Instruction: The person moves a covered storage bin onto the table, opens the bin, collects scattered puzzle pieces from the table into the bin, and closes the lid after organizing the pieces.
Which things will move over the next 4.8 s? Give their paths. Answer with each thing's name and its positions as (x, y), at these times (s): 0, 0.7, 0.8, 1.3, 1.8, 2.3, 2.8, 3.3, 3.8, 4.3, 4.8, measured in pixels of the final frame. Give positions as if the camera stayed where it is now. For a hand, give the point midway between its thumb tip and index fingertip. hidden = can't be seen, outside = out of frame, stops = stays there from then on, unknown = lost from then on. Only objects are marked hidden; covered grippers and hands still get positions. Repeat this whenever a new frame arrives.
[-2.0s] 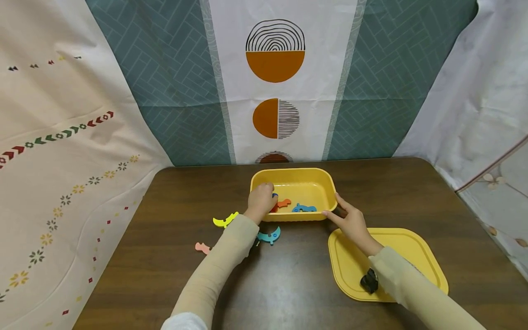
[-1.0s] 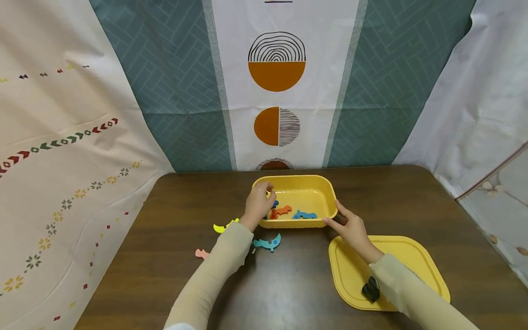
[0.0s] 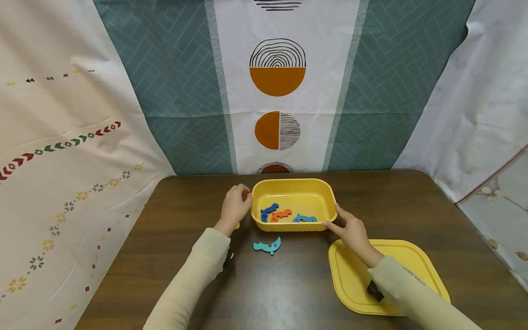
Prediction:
yellow knife-shaped toy piece: (237, 226) (237, 226) (237, 226) (237, 226) (237, 226) (228, 231) (228, 229) (228, 230) (231, 226) (234, 218) (239, 216)
left hand: (247, 194) (240, 201) (238, 202) (232, 214) (228, 221) (229, 229) (229, 229) (230, 229) (231, 223) (235, 216) (240, 214)

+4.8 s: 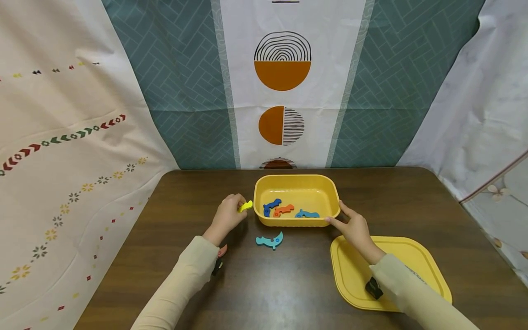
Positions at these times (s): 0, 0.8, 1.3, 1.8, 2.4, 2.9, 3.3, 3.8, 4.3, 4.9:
yellow knife-shaped toy piece: (243, 208) (251, 203) (257, 200) (266, 195) (279, 199) (288, 206) (289, 210) (291, 214) stops
left hand: (243, 209) (250, 204) (256, 201) (267, 196) (280, 201) (287, 209) (288, 212) (288, 210) (287, 201) (284, 200)

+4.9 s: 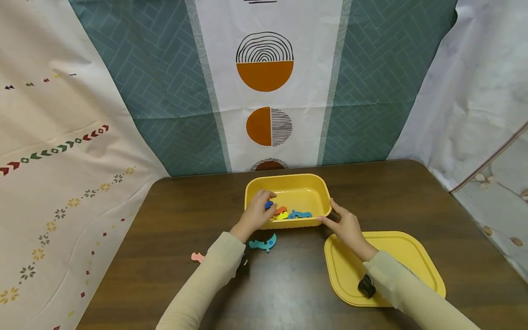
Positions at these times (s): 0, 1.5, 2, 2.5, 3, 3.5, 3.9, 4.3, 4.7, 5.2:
left hand: (274, 201) (247, 214) (246, 223) (246, 230) (249, 238) (250, 244) stops

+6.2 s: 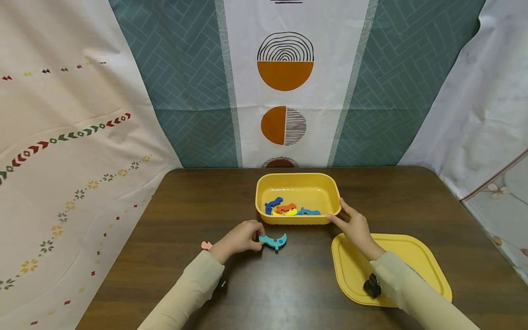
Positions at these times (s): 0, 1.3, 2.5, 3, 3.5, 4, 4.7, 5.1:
turquoise knife-shaped toy piece: (273, 242) (285, 237) (290, 209) (293, 204) (294, 203) (297, 201) stops
left hand: (260, 242) (270, 239) (277, 214) (281, 210) (283, 208) (288, 206) (291, 201) (292, 202)

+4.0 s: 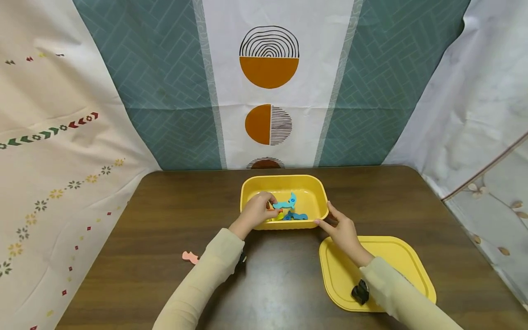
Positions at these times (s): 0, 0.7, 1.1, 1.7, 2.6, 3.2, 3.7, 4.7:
left hand: (275, 209) (278, 204) (279, 205) (277, 204) (276, 196) (273, 195) (253, 197) (234, 213)

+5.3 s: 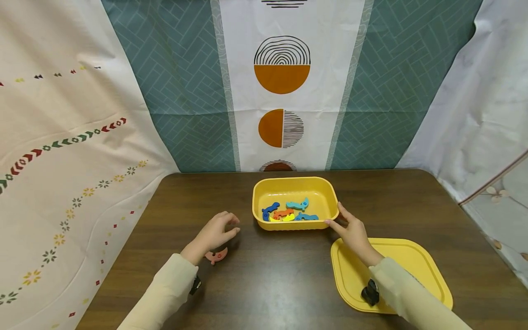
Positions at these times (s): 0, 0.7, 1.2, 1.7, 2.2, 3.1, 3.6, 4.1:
pink knife-shaped toy piece: (214, 257) (214, 257) (220, 254) (220, 254) (223, 253) (228, 244) (234, 231) (244, 219)
left hand: (237, 228) (221, 246) (220, 254) (219, 257) (220, 255) (223, 247) (231, 234) (240, 223)

